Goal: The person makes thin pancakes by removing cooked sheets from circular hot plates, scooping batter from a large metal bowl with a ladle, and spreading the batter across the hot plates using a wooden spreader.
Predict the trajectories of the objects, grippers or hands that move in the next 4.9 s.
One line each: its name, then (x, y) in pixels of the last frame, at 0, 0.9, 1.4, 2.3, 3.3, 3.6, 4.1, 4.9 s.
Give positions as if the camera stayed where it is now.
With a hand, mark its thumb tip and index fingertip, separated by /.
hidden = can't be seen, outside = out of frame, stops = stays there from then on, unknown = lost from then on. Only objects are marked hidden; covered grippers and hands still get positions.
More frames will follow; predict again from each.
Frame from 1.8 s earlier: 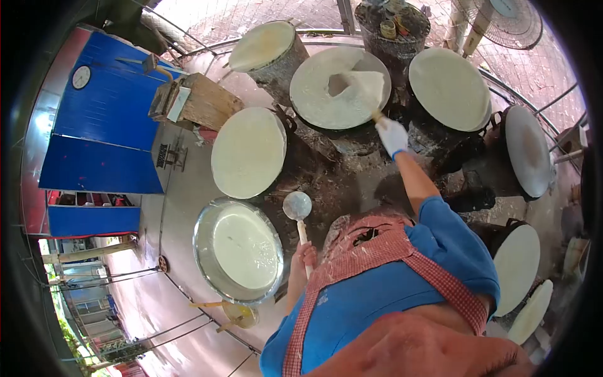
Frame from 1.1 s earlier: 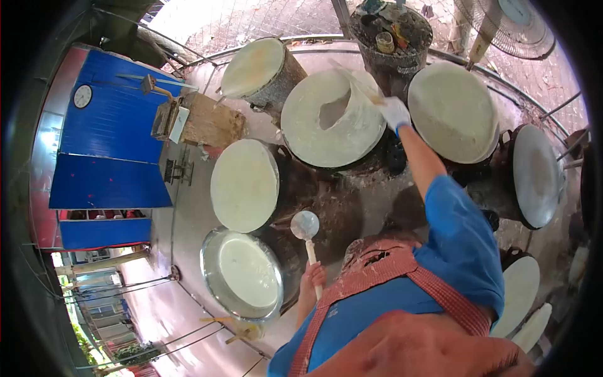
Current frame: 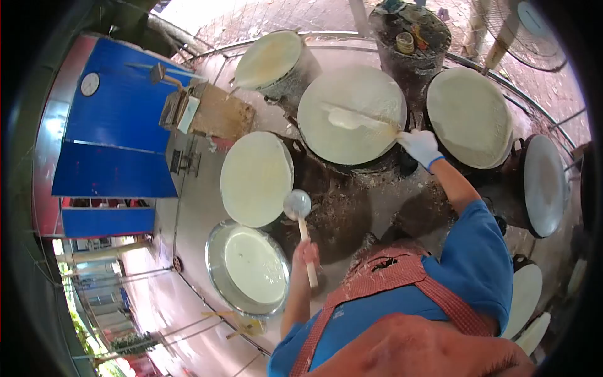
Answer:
metal ladle with pale handle: (302, 226) (315, 216) (252, 292) (169, 330) (412, 235) (548, 201) (555, 163) (517, 148)
long wooden spreader: (362, 120) (334, 177) (261, 242) (192, 284) (444, 262) (528, 291) (562, 231) (554, 185)
left hand: (305, 239)/(303, 250) (318, 224)/(323, 217) (264, 303)/(261, 293) (176, 333)/(173, 327) (405, 233)/(411, 237) (542, 209)/(541, 208) (545, 169)/(555, 159) (499, 157)/(509, 144)
right hand: (404, 138)/(406, 134) (386, 196)/(384, 180) (289, 241)/(293, 231) (222, 288)/(216, 276) (456, 295)/(458, 294) (519, 304)/(517, 305) (546, 252)/(546, 249) (546, 205)/(544, 205)

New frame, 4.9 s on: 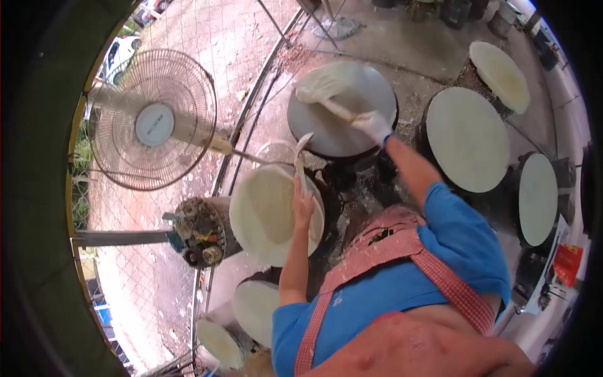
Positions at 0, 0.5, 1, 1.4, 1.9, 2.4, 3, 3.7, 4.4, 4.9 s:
metal ladle with pale handle: (301, 168) (303, 176) (318, 197) (322, 213) (325, 228) (320, 245) (321, 266) (334, 254) (331, 238) (321, 248)
long wooden spreader: (335, 108) (368, 82) (341, 103) (332, 107) (348, 122) (391, 133) (392, 148) (394, 122) (384, 91) (391, 95)
left hand: (310, 197)/(298, 180) (319, 196)/(300, 180) (338, 218)/(319, 208) (343, 230)/(327, 222) (347, 241)/(329, 234) (338, 262)/(321, 252) (324, 282)/(327, 274) (335, 276)/(342, 274) (340, 256)/(338, 258) (334, 265)/(329, 256)
right hand: (359, 125)/(359, 124) (382, 102)/(379, 103) (377, 101)/(374, 105) (375, 99)/(373, 104) (385, 103)/(382, 106) (441, 125)/(446, 127) (409, 187)/(411, 182) (407, 146)/(407, 144) (398, 118)/(398, 116) (400, 127)/(396, 127)

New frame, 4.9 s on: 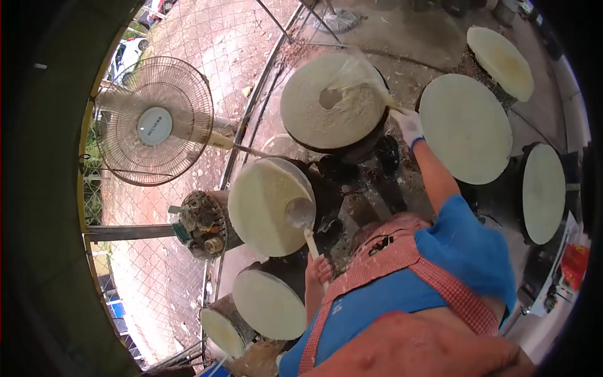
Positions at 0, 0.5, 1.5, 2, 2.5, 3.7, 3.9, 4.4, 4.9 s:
metal ladle with pale handle: (310, 239) (312, 238) (316, 146) (316, 218) (271, 257) (268, 273) (270, 274) (273, 309) (351, 349)
long wooden spreader: (377, 85) (349, 122) (384, 129) (323, 168) (289, 225) (283, 257) (289, 245) (279, 251) (290, 315)
left hand: (322, 256)/(318, 247) (316, 249)/(316, 257) (329, 146)/(324, 149) (318, 223)/(323, 220) (278, 253)/(280, 256) (273, 269)/(272, 270) (274, 270)/(275, 272) (276, 312)/(278, 309) (356, 352)/(350, 346)
right hand: (387, 117)/(384, 117) (378, 150)/(376, 146) (402, 146)/(404, 140) (385, 188)/(379, 177) (336, 229)/(329, 221) (315, 263)/(317, 255) (320, 257)/(321, 248) (322, 264)/(320, 255) (349, 307)/(345, 312)

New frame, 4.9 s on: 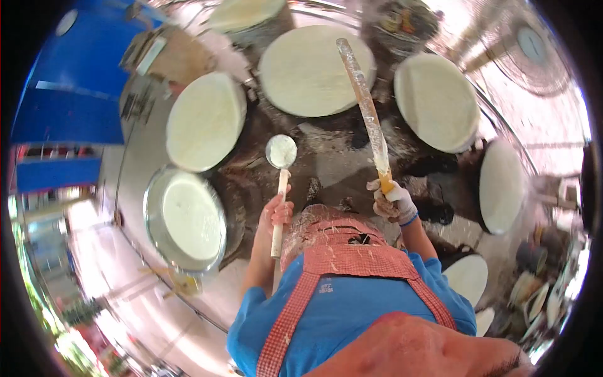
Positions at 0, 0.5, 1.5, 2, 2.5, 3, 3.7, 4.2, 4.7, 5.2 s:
metal ladle with pale handle: (283, 186) (220, 275) (234, 327) (229, 325) (206, 275) (212, 245) (209, 255) (208, 218) (209, 205) (189, 224)
long wooden spreader: (367, 113) (204, 205) (183, 288) (166, 292) (265, 204) (264, 171) (181, 172) (240, 62) (294, 0) (204, 63)
thin round pancake: (205, 121) (205, 121) (205, 121) (205, 121) (205, 121) (205, 121) (205, 121) (187, 25) (255, 11) (242, 10)
left hand: (278, 193)/(288, 185) (226, 283)/(224, 276) (239, 329)/(237, 324) (233, 327)/(232, 322) (208, 280)/(209, 278) (213, 252)/(215, 243) (212, 264)/(214, 256) (212, 228)/(212, 217) (209, 215)/(214, 208) (196, 235)/(195, 224)
right hand: (389, 196)/(370, 187) (252, 222)/(245, 204) (176, 281)/(177, 279) (159, 276)/(158, 273) (305, 227)/(310, 219) (301, 192)/(306, 177) (206, 137)/(206, 129) outside (284, 11)/(286, 14) (210, 60)/(217, 59)

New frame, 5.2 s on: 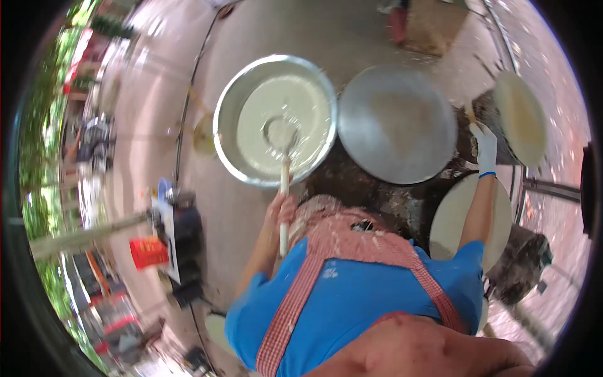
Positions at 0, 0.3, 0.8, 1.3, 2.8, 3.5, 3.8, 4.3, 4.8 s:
metal ladle with pale handle: (285, 174) (263, 157) (227, 142) (114, 95) (398, 88) (309, 129) (310, 131) (292, 147) (279, 173)
long wooden spreader: (470, 113) (300, 143) (275, 161) (202, 56) (421, 148) (400, 118) (391, 120) (440, 146) (407, 118)
left hand: (280, 193)/(290, 182) (263, 167)/(265, 165) (230, 146)/(226, 151) (127, 112)/(129, 102) (384, 106)/(393, 84) (297, 150)/(302, 128) (297, 151)/(301, 130) (291, 172)/(285, 148) (280, 192)/(275, 175)
right hand: (476, 126)/(475, 127) (330, 150)/(337, 148) (290, 196)/(303, 192) (245, 141)/(257, 132) (413, 189)/(418, 185) (394, 163)/(398, 161) (390, 163)/(391, 159) (436, 171)/(433, 164) (429, 160)/(426, 164)

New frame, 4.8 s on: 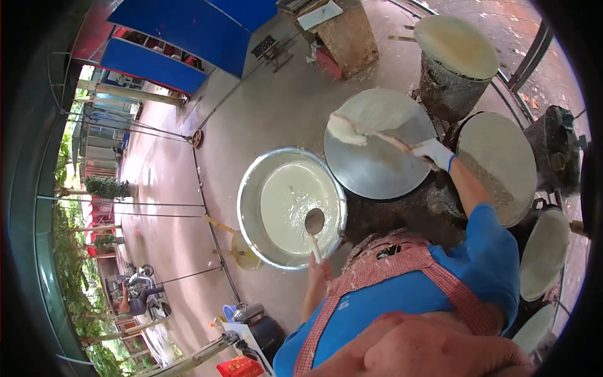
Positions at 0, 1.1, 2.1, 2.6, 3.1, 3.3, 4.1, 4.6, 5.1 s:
metal ladle with pale handle: (316, 247) (316, 272) (287, 279) (286, 284) (311, 273) (314, 269) (313, 269) (302, 266) (324, 206)
long wooden spreader: (379, 136) (390, 161) (389, 216) (411, 194) (387, 197) (430, 171) (404, 169) (438, 147) (405, 174)
left hand: (326, 261)/(314, 250) (327, 277)/(321, 272) (288, 292)/(289, 281) (288, 299)/(293, 290) (308, 284)/(305, 293) (314, 278)/(311, 287) (313, 279)/(309, 286) (301, 271)/(297, 279) (326, 212)/(321, 222)
right hand: (418, 152)/(419, 157) (434, 154)/(435, 154) (397, 253)/(402, 247) (413, 228)/(417, 222) (407, 228)/(411, 222) (431, 206)/(433, 200) (416, 190)/(418, 186) (438, 183)/(441, 179) (435, 208)/(441, 203)

